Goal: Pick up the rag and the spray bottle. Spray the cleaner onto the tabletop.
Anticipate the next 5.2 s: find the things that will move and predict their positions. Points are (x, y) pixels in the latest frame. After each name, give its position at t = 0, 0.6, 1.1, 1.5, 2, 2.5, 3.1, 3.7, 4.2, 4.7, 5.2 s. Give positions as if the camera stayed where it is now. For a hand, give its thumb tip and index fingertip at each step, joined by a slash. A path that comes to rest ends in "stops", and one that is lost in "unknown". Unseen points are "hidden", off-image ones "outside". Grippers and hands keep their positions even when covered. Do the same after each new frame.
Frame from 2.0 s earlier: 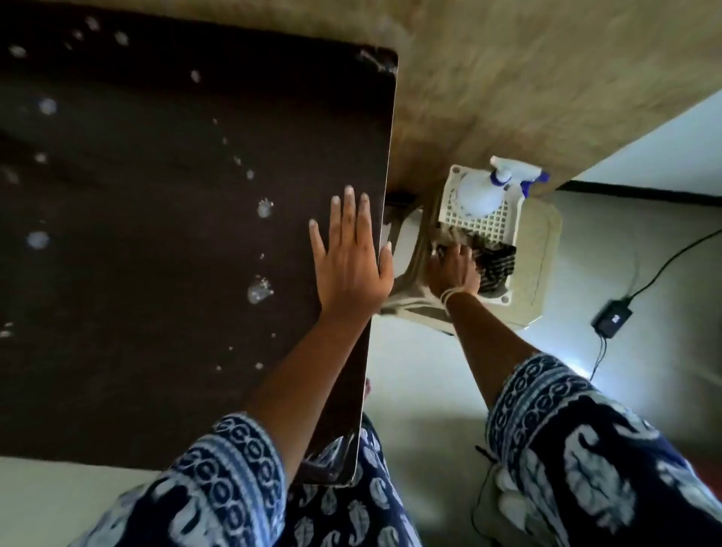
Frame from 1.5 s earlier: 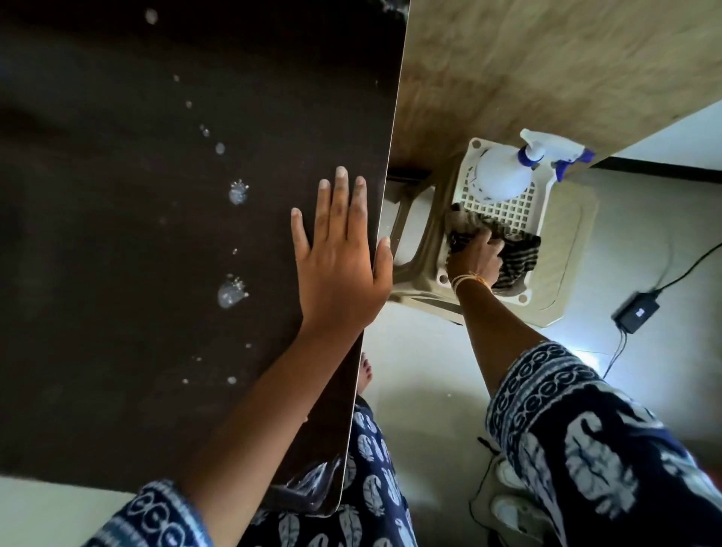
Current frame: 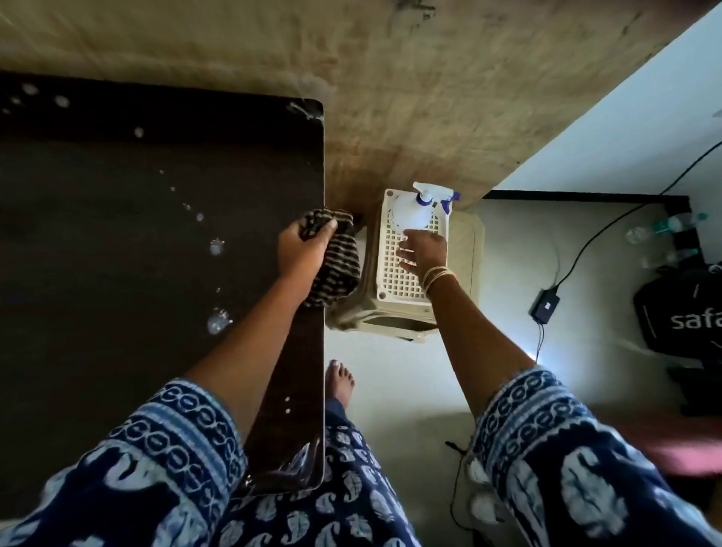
brown and black striped rag: (333, 258) (339, 254) (327, 262) (204, 321) (26, 377) outside outside outside outside outside outside
white spray bottle with blue trigger: (417, 206) (419, 205) (400, 250) (315, 350) (141, 443) outside outside outside outside outside outside
left hand: (334, 222)/(322, 222) (340, 223)/(319, 217) (322, 223)/(312, 225) (192, 280)/(185, 272) outside/(8, 328) outside outside outside outside outside outside
right hand: (408, 237)/(403, 238) (413, 195)/(417, 200) (397, 219)/(394, 229) (260, 267)/(256, 288) (17, 377)/(49, 396) outside outside outside outside outside outside

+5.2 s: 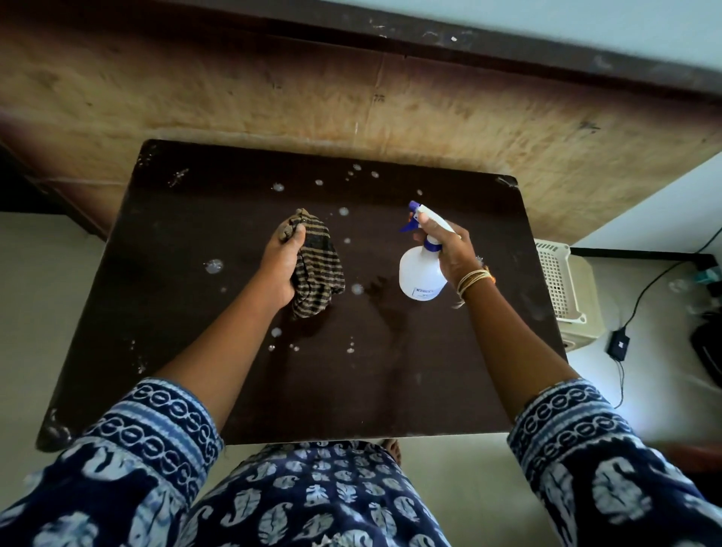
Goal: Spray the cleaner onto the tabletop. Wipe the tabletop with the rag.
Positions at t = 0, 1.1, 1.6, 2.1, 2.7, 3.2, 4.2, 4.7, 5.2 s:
brown and black striped rag: (316, 264) (313, 288) (294, 225) (272, 234) (196, 228) (279, 180) (159, 224) (268, 187) (211, 199)
left hand: (305, 228)/(304, 225) (299, 292)/(308, 246) (254, 257)/(246, 237) (195, 250)/(187, 230) (115, 220)/(124, 228) (110, 221)/(118, 234) (105, 230)/(122, 243) (94, 257)/(114, 271) (86, 280)/(113, 296)
right hand: (416, 217)/(412, 224) (308, 275)/(309, 275) (276, 220)/(295, 214) (249, 242)/(267, 217) (163, 242)/(159, 217) (254, 179)/(266, 162) (143, 252)/(127, 229) (230, 194)/(241, 174) (192, 208)/(197, 188)

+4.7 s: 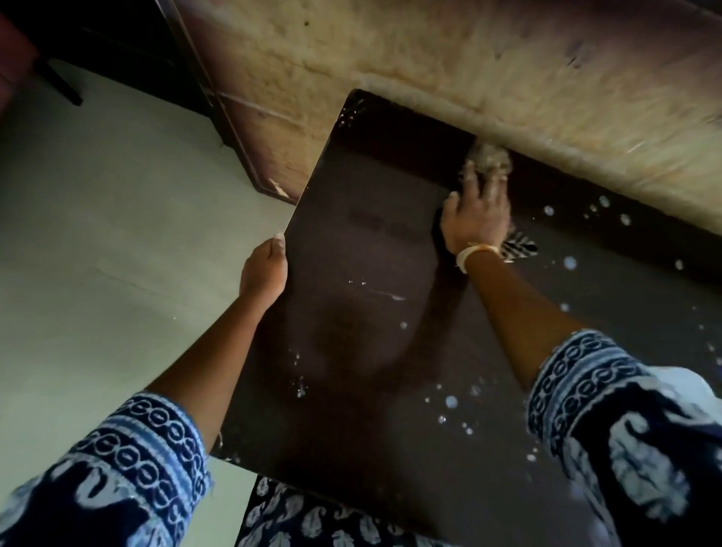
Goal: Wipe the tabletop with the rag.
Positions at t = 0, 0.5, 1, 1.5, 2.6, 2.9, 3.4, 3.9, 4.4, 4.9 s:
brown and black striped rag: (492, 203) (415, 197) (330, 291) (386, 279) (345, 386) (428, 345) (504, 354) (428, 434) (476, 421) (521, 452)
left hand: (275, 234)/(283, 247) (261, 259)/(276, 277) (259, 267)/(274, 282) (247, 302)/(252, 303) (236, 355)/(230, 346) (252, 381)/(237, 346) (354, 396)/(349, 345) (368, 412)/(368, 351) (340, 425)/(336, 371) (306, 447)/(308, 396)
right hand: (440, 198)/(457, 171) (393, 205)/(400, 175) (320, 321)/(298, 286) (356, 299)/(352, 261) (358, 411)/(335, 376) (390, 357)/(397, 312) (486, 372)/(493, 331) (412, 476)/(398, 437) (417, 440)/(429, 401) (482, 439)/(509, 413)

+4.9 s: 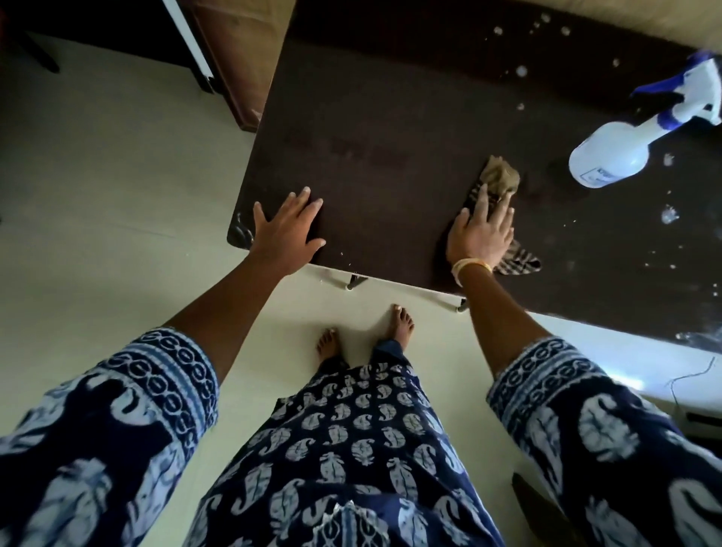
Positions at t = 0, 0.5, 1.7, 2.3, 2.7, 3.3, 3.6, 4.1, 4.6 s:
brown and black striped rag: (496, 217) (432, 185) (445, 67) (452, 36) (568, 32) (416, 29) (479, 15) (368, 111) (362, 222)
left hand: (322, 235)/(316, 197) (339, 218)/(329, 179) (432, 111)/(413, 69) (438, 114)/(417, 65) (438, 113)/(417, 63) (422, 122)/(396, 84) (400, 139)/(369, 103) (368, 190)/(335, 151) (334, 298)/(302, 252)
right hand: (464, 213)/(483, 192) (426, 202)/(428, 175) (443, 84)/(432, 61) (433, 61)/(426, 38) (535, 23)/(550, 6) (424, 40)/(412, 15) (448, 19)/outside (373, 143)/(348, 128) (367, 252)/(338, 228)

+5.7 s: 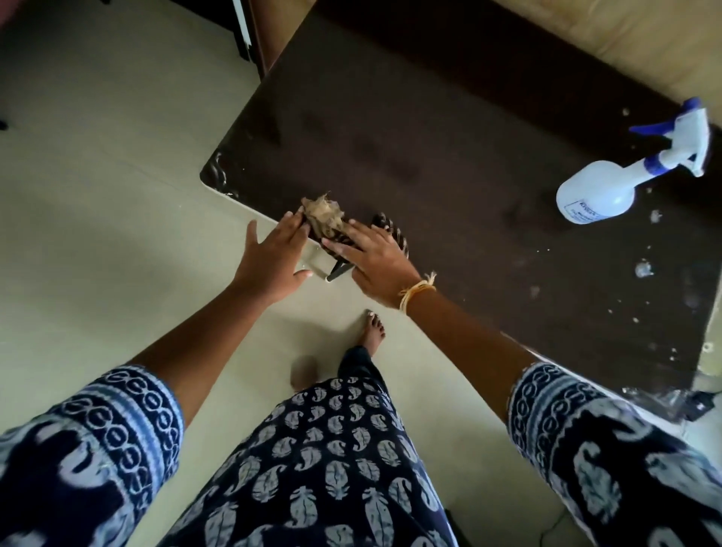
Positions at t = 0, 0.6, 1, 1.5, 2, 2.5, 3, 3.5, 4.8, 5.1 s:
brown and black striped rag: (347, 229) (355, 233) (567, 276) (472, 269) (430, 260) (461, 245) (504, 174) (571, 135) (605, 79) (509, 38)
left hand: (308, 270)/(304, 218) (322, 276)/(312, 223) (361, 296)/(369, 242) (362, 307)/(373, 252) (388, 307)/(394, 257) (411, 262)/(396, 223) (408, 209)/(392, 166) (419, 156)/(408, 111) (466, 118)/(457, 83) (466, 118)/(458, 82)
right hand: (366, 261)/(342, 233) (360, 269)/(346, 233) (528, 285)/(552, 258) (463, 306)/(462, 265) (426, 294)/(420, 255) (449, 287)/(441, 246) (462, 190)/(471, 154) (544, 135)/(568, 117) (573, 86)/(592, 63) (492, 62)/(493, 29)

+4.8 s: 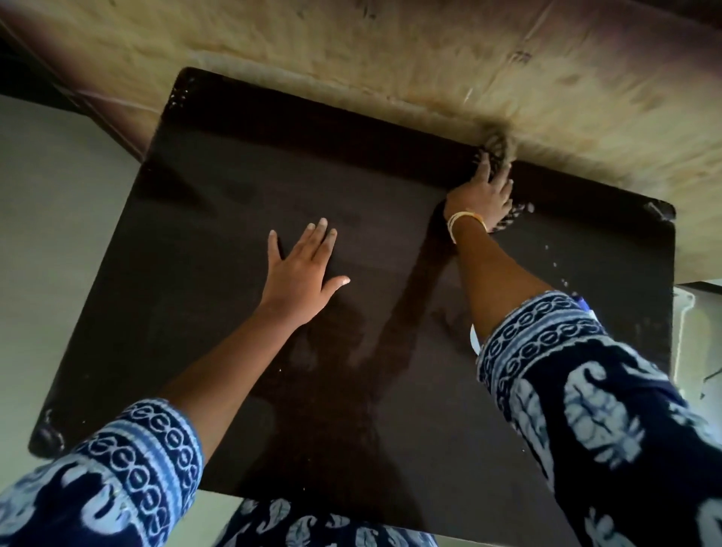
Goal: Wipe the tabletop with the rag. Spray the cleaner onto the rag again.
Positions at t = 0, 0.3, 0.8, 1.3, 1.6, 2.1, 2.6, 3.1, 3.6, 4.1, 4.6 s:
brown and black striped rag: (498, 178) (377, 160) (413, 166) (268, 352) (281, 451) (368, 500) (523, 542) (632, 408) (632, 357) (569, 317) (527, 309)
white spray bottle with blue trigger: (536, 321) (536, 321) (536, 321) (536, 321) (536, 321) (536, 321) (536, 321) (536, 321) (526, 333) (504, 344) (494, 339)
left hand: (346, 275)/(328, 230) (346, 273)/(329, 228) (269, 341)/(246, 302) (258, 489)/(224, 445) (254, 534)/(224, 492) outside/(301, 509) (404, 521)/(409, 476) (563, 390)/(499, 323) (574, 334)/(529, 283) (552, 344)/(546, 309) (543, 340)/(560, 304)
right hand: (465, 191)/(480, 158) (365, 189)/(357, 151) (394, 190)/(391, 154) (284, 374)/(245, 363) (300, 474)/(258, 469) (398, 522)/(354, 511) (553, 538)/(531, 517) (664, 387)/(621, 386) (653, 332)/(617, 336) (622, 291)/(565, 289) (548, 288)/(511, 282)

